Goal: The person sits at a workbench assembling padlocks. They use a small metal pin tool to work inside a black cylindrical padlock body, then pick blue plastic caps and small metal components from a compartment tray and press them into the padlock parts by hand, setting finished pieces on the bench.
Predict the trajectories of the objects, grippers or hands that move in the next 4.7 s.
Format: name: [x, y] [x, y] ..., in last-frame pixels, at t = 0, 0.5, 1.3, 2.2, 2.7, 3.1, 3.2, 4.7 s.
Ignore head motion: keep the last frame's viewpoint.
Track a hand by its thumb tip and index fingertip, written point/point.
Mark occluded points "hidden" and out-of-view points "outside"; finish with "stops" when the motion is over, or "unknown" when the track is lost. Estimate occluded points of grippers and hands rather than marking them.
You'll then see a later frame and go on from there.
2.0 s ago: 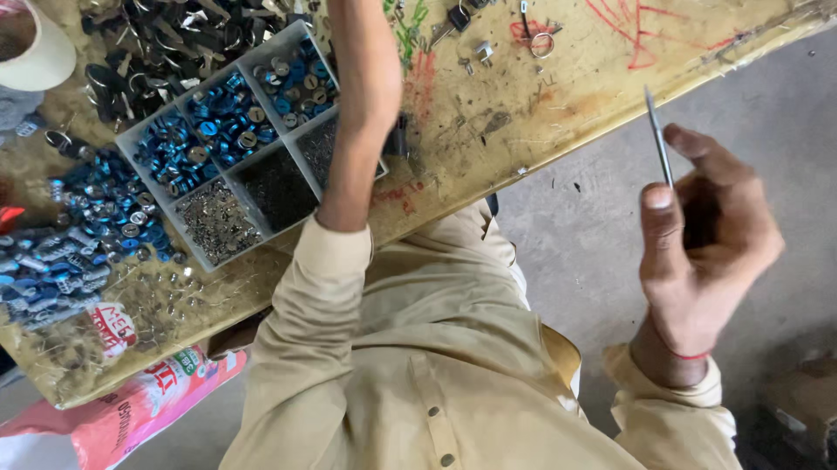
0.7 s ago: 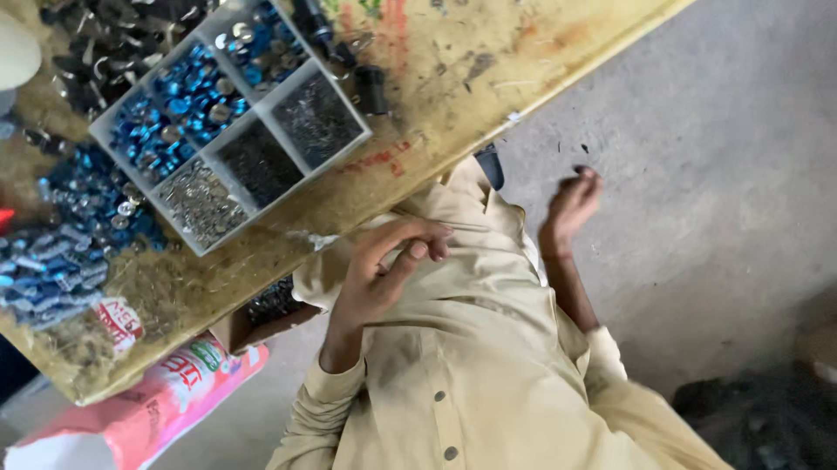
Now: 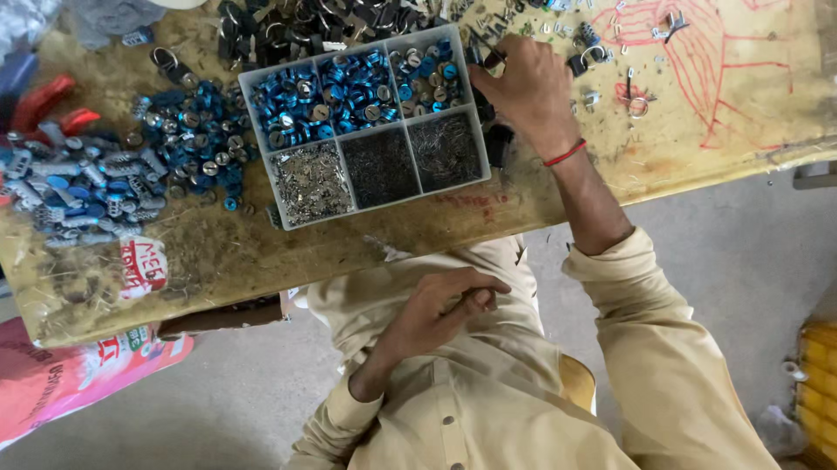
thin metal pin tool: hidden hidden [578, 48] [497, 257] [519, 294] [517, 314] [516, 317] [652, 180]
black cylindrical lock body: [476, 55] [511, 33] [556, 85] [471, 250] [464, 265] [471, 271] [473, 274] [597, 174]
left hand: [484, 300]/[502, 285] [486, 276]/[502, 265] [483, 240]/[486, 195] [501, 233]/[469, 231] [497, 236]/[470, 252] [488, 278]/[482, 268] [488, 283]/[484, 273] [614, 181]/[598, 166]
right hand: [472, 68]/[495, 59] [550, 10]/[544, 19] [544, 100]/[564, 80] [566, 312]/[517, 265] [565, 305]/[513, 272] [555, 324]/[507, 292] [556, 326]/[509, 296] [719, 197]/[652, 173]

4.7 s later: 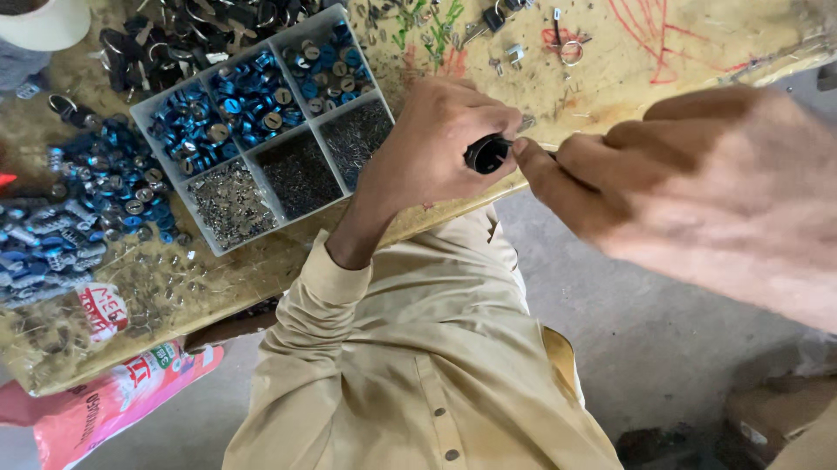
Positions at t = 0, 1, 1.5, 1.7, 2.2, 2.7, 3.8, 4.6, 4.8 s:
thin metal pin tool: [545, 151] [577, 196] [586, 210] [607, 254] [563, 257] [515, 260] hidden hidden hidden
black cylindrical lock body: [487, 154] [555, 217] [579, 238] [575, 260] hidden hidden hidden hidden hidden
black cylindrical lock body: [413, 132] [413, 132] [413, 132] [413, 132] [413, 132] [425, 168] [290, 217] [273, 201] [262, 202]
right hand: [617, 159]/[545, 143] [702, 93]/[707, 29] [569, 232]/[570, 222] [589, 261]/[579, 258] [510, 141]/[509, 152] [530, 269]/[524, 259] unknown

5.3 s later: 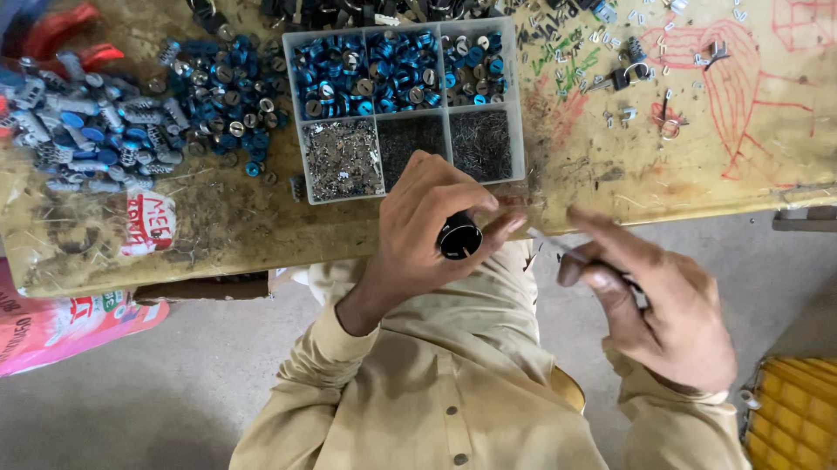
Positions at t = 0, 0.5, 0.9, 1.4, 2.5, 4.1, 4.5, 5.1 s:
thin metal pin tool: [570, 252] [537, 244] [520, 238] [542, 265] [584, 261] [642, 171] [621, 192] [602, 202]
black cylindrical lock body: [459, 238] [462, 231] [490, 221] [487, 230] [542, 204] hidden hidden hidden
left hand: [516, 213]/[489, 198] [519, 212]/[479, 197] [483, 217]/[505, 182] [484, 227]/[499, 197] [539, 208]/[561, 182] unknown
right hand: [587, 261]/[576, 217] [600, 294]/[573, 251] [592, 308]/[552, 249] [593, 305]/[544, 246] [609, 263]/[572, 189] [648, 196]/[642, 181] [628, 215]/[621, 201] [608, 225]/[600, 211]

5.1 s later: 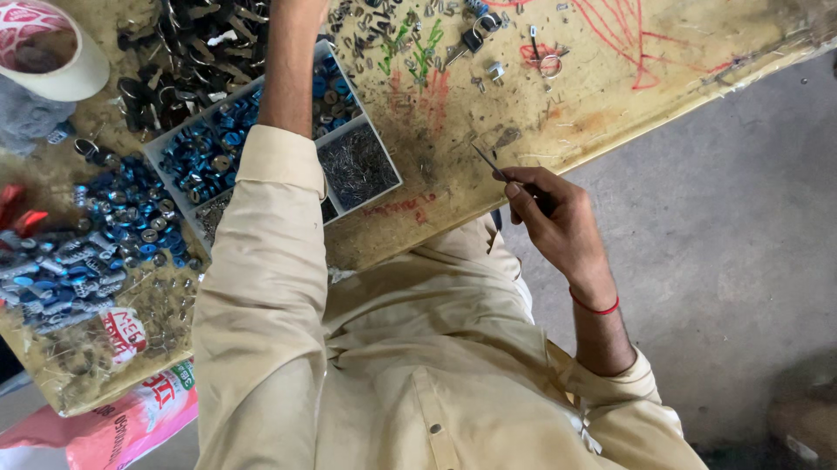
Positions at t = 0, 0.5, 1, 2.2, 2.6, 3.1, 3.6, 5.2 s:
thin metal pin tool: [496, 167] [554, 140] [569, 255] [618, 143] [596, 19] outside [660, 1] hidden
black cylindrical lock body: hidden [481, 150] [537, 279] hidden hidden hidden hidden hidden
right hand: [509, 188]/[500, 176] [532, 184]/[533, 145] [545, 284]/[553, 270] [604, 172]/[589, 162] [593, 47]/[605, 28] [609, 56]/[621, 36] [686, 40]/[688, 35] [328, 316]/[324, 307]

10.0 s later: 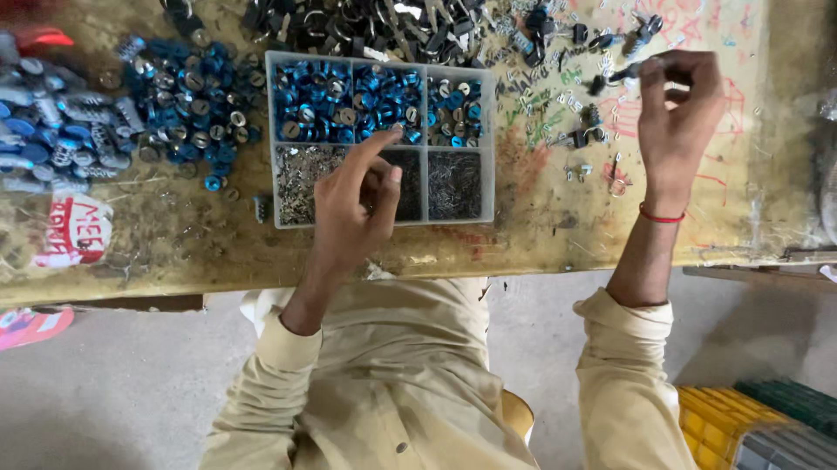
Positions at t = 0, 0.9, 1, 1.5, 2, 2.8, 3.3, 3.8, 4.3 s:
blue-capped lock core with key: [617, 76] [601, 98] [583, 108] [583, 108] [590, 111] [596, 121] [546, 196] [549, 214] [552, 216]
left hand: [395, 170]/[393, 132] [409, 177]/[414, 167] [410, 177]/[417, 168] [412, 174]/[418, 169] [413, 175]/[419, 168] [426, 173]/[438, 151] [516, 214]/[536, 178] [521, 230]/[539, 194] [522, 218]/[546, 195]
right hand: [645, 71]/[649, 74] [596, 103]/[598, 95] [589, 111]/[594, 102] [592, 116]/[591, 100] [586, 125]/[577, 113] [602, 126]/[611, 119] [545, 203]/[556, 189] [565, 215]/[561, 200] [568, 217]/[576, 190]

